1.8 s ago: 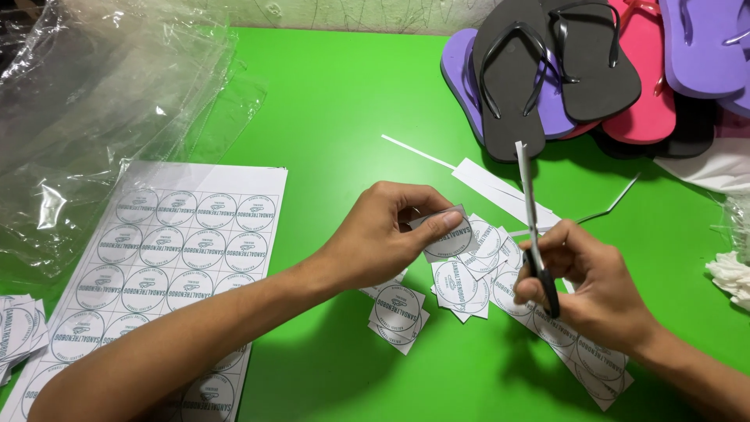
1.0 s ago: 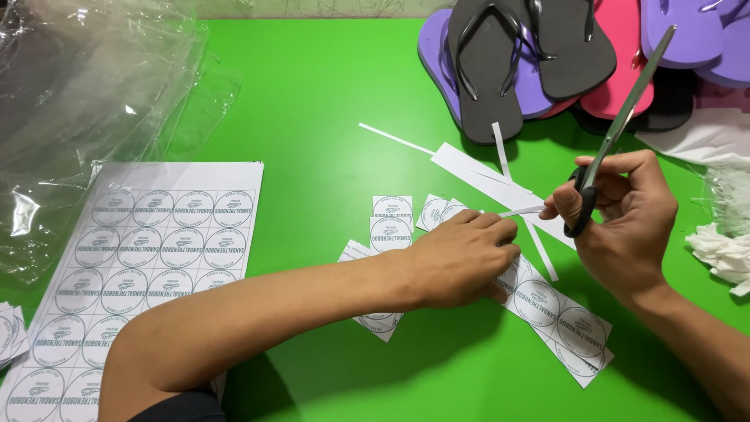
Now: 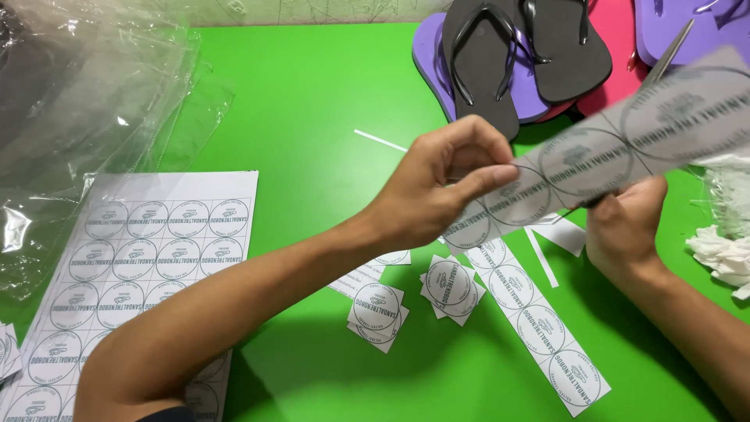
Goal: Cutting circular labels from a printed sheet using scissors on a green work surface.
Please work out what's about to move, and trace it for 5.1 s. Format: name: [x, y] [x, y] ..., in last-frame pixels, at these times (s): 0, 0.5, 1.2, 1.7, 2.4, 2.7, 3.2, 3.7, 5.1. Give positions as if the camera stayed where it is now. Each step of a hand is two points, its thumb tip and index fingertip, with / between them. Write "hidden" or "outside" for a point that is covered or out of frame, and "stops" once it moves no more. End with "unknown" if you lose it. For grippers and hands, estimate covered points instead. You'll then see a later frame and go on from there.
black-handled scissors: [650, 80] [554, 173] [505, 216] [498, 267] [479, 292] [476, 302] stops
strip of printed labels: [592, 156] [430, 248] [390, 272] [359, 247] [374, 274] [372, 284] [369, 288] [371, 295] [366, 301]
left hand: [512, 180]/[507, 170] [409, 251]/[421, 236] [413, 260]/[408, 273] [385, 226]/[367, 248] [403, 262]/[402, 274] [406, 270]/[406, 280] [406, 272]/[376, 296] [407, 278]/[398, 300] [404, 276]/[399, 296]
right hand: [579, 186]/[581, 192] [529, 212]/[542, 201] [482, 255]/[493, 237] [497, 303]/[495, 274] [478, 338]/[473, 299] [473, 337]/[474, 305] [477, 347]/[473, 309] [480, 344]/[475, 312] [478, 357]/[480, 315]

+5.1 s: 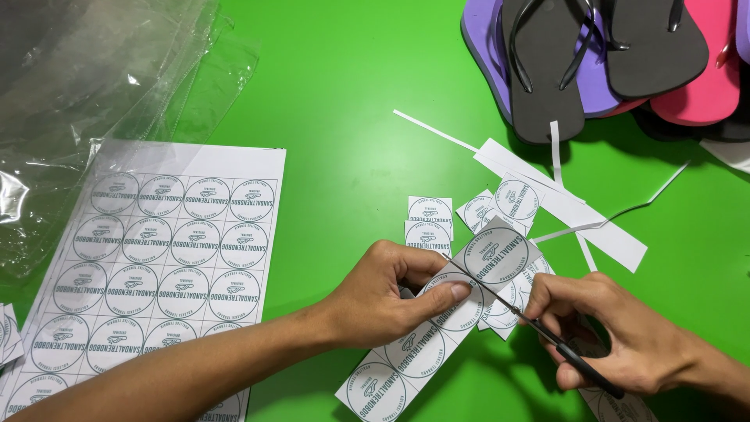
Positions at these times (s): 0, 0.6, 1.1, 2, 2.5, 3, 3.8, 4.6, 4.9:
black-handled scissors: [537, 326] [531, 325] [531, 324] [532, 322] [530, 322] [530, 322] [539, 304] [580, 248] [552, 279]
strip of printed labels: [436, 324] [432, 324] [433, 320] [429, 319] [413, 334] [409, 338] [423, 362] [437, 262] [425, 248]
single printed label: hidden hidden hidden hidden [483, 248] [476, 248] [503, 231] stops
left hand: [466, 291]/[457, 311] [464, 290]/[446, 315] [459, 284]/[464, 303] [456, 278]/[414, 306] [456, 276]/[423, 308] [455, 278]/[428, 309] [485, 330]/[475, 340] [450, 259]/[466, 255] [438, 244]/[448, 245]
right hand: [539, 383]/[536, 333] [545, 383]/[537, 335] [537, 381]/[536, 333] [532, 370]/[543, 336] [529, 367]/[546, 338] [533, 367]/[547, 339] [514, 358]/[533, 314] [606, 311]/[543, 253] [559, 332]/[545, 287]

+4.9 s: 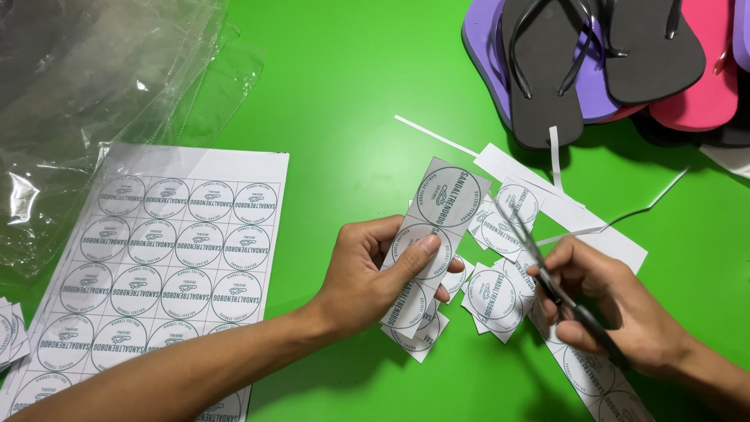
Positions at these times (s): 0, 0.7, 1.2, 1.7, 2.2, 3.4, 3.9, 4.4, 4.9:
black-handled scissors: [551, 281] [536, 329] [543, 335] [543, 337] [539, 335] [535, 330] stops
strip of printed labels: [424, 250] [451, 300] [462, 310] [460, 311] [458, 310] stops
left hand: [437, 245]/[448, 246] [470, 295]/[469, 315] [476, 306]/[468, 330] [478, 308]/[472, 329] [475, 304]/[475, 326] [469, 299]/[480, 316] [468, 298]/[481, 321] [468, 298]/[481, 321] [466, 291]/[477, 307]
right hand: [558, 334]/[545, 290] [552, 388]/[523, 325] [561, 395]/[522, 335] [564, 391]/[523, 336] [560, 393]/[535, 339] [545, 392]/[535, 338] [546, 390]/[538, 342] [550, 390]/[543, 342] [550, 386]/[543, 343]

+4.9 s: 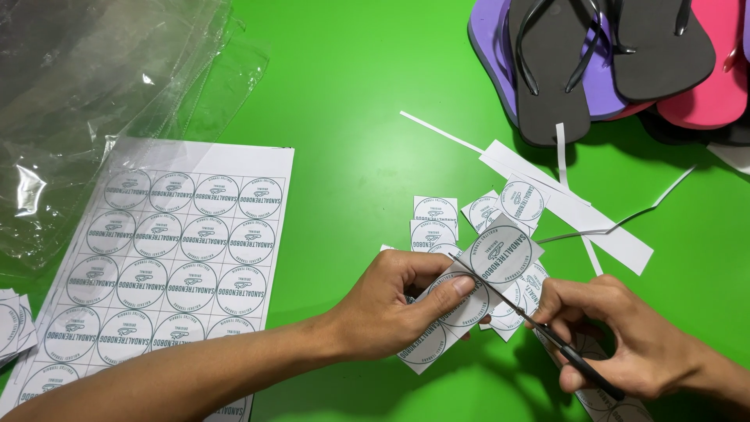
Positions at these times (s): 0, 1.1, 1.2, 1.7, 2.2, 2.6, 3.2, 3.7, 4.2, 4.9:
black-handled scissors: [539, 326] [537, 324] [536, 324] [536, 323] [545, 298] [541, 301] [586, 238] [538, 323] [542, 330] [543, 331]
strip of printed labels: [461, 300] [458, 301] [457, 301] [441, 320] [447, 322] [461, 348] [471, 238] [480, 259] [489, 270] [489, 273]
single printed label: hidden [495, 250] [494, 250] [482, 249] [469, 230] stops
left hand: [471, 287]/[482, 303] [464, 275]/[461, 306] [463, 275]/[455, 308] [463, 276]/[440, 310] [469, 280]/[458, 312] [490, 327]/[486, 332] [465, 270]/[479, 249] [474, 284]/[482, 299] [482, 297]/[486, 308] [483, 299]/[485, 315]
right hand: [555, 382]/[548, 340] [552, 382]/[556, 344] [553, 381]/[555, 343] [552, 381]/[554, 342] [544, 360]/[551, 316] [513, 351]/[536, 314] [588, 303]/[564, 260] [539, 390]/[528, 316] [564, 394]/[526, 326] [564, 393]/[529, 330]

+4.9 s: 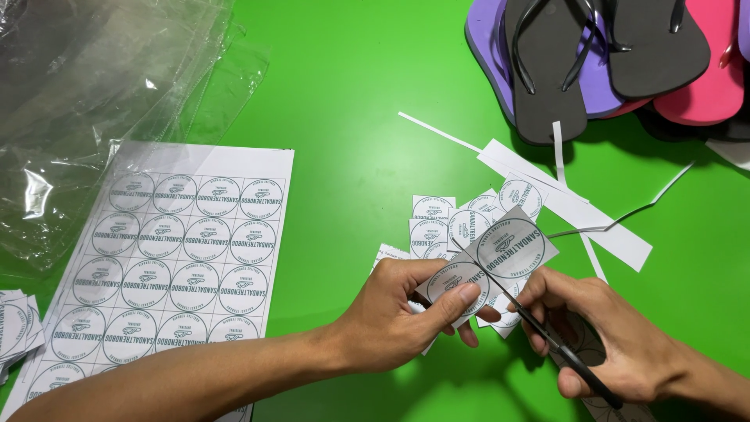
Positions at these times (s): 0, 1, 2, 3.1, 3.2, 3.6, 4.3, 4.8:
black-handled scissors: [539, 326] [536, 323] [533, 322] [532, 321] [532, 322] [531, 321] [531, 320] [596, 233]
strip of printed labels: [484, 268] [481, 266] [474, 267] [470, 266] [470, 266] [470, 265] [447, 287] [429, 267]
single printed label: hidden hidden hidden hidden hidden hidden [471, 238] [439, 212]
left hand: [479, 295]/[481, 310] [474, 290]/[484, 302] [463, 274]/[465, 300] [460, 270]/[460, 298] [461, 271]/[460, 299] [461, 271]/[460, 299] [461, 270]/[449, 304] [446, 258]/[441, 274]
right hand: [560, 386]/[526, 326] [543, 369]/[542, 331] [531, 365]/[537, 332] [529, 378]/[538, 335] [531, 377]/[540, 336] [530, 375]/[540, 335] [531, 380]/[543, 338] [605, 301]/[594, 263]

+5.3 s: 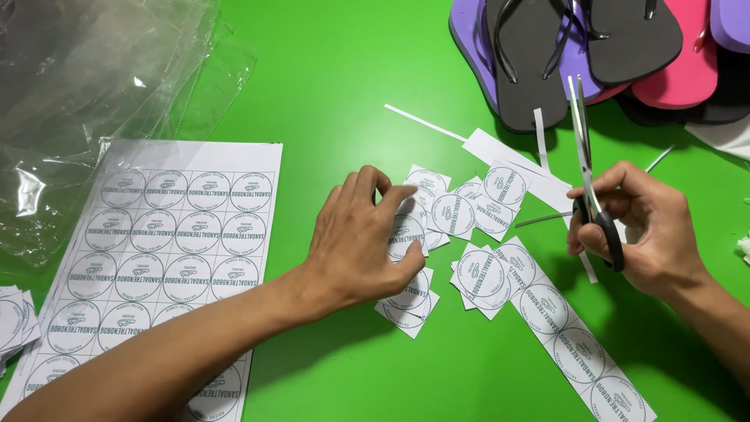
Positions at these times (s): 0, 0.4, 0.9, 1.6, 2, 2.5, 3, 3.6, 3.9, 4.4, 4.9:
black-handled scissors: [588, 188] [608, 145] [601, 153] [629, 132] [598, 170] [588, 179] [574, 196] [526, 281] [523, 300] [525, 304] [527, 305]
strip of printed labels: [562, 333] [567, 333] [570, 397] [515, 231] [479, 283] [466, 317] [425, 263] [415, 265] [425, 288] [429, 295] [433, 295]
left hand: [415, 246]/[410, 194] outside/[567, 343] outside [428, 267]/[502, 259] [467, 312]/[493, 282] [460, 314]/[491, 289] [427, 253]/[450, 229] [438, 260]/[447, 239] [451, 277]/[465, 263] [453, 282]/[472, 270] [455, 284]/[472, 270]
right hand: [578, 236]/[587, 204] [569, 176]/[599, 155] [562, 183]/[598, 161] [635, 165]/[604, 171] [643, 219]/[553, 179] [579, 227]/[553, 191] [559, 244]/[552, 211] [519, 324]/[520, 284] [521, 349]/[517, 305] [524, 353]/[516, 306] [527, 352]/[516, 307]

